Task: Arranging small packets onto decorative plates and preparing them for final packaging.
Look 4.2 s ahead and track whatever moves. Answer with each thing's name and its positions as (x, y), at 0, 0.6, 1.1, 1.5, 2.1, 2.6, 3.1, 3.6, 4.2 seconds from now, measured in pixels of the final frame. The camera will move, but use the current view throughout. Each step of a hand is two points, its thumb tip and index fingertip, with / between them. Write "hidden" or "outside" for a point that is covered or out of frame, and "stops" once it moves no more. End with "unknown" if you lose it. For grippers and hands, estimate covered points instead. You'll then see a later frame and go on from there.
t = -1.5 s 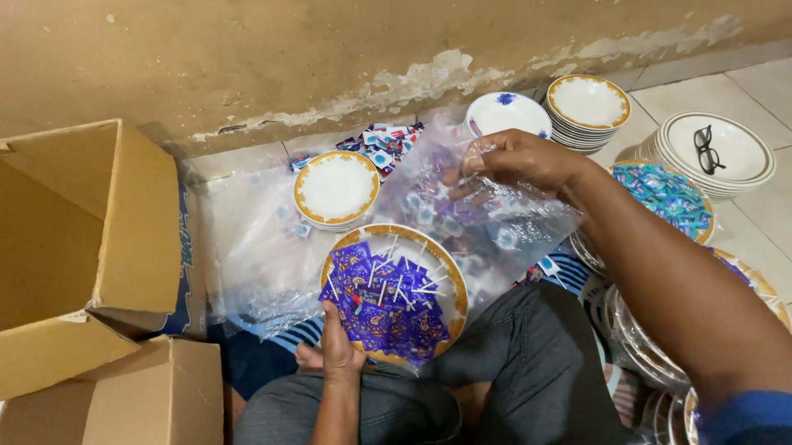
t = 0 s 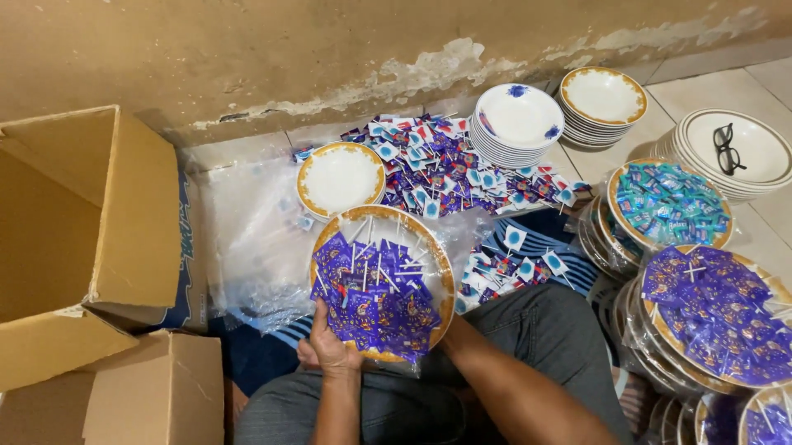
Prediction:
gold-rimmed plate of purple packets: (381, 283) (372, 276) (365, 277) (357, 272) (380, 264) (377, 272) (377, 266) (378, 263) (659, 184)
clear plastic bag: (406, 274) (395, 264) (381, 269) (361, 276) (372, 272) (369, 280) (372, 272) (373, 267) (651, 189)
left hand: (321, 301)/(337, 289) (308, 302)/(319, 296) (306, 302)/(318, 295) (303, 307)/(314, 301) (288, 292)/(294, 264) (337, 297)/(326, 273) (364, 348)/(354, 296) (365, 326)/(358, 302) (299, 300)/(316, 302)
right hand: (411, 255)/(408, 255) (464, 247)/(462, 216) (441, 232)/(437, 233) (408, 272)/(394, 260) (434, 276)/(418, 278) (437, 267)/(417, 277) (431, 275)/(409, 274) (442, 265)/(417, 256) (740, 210)/(704, 203)

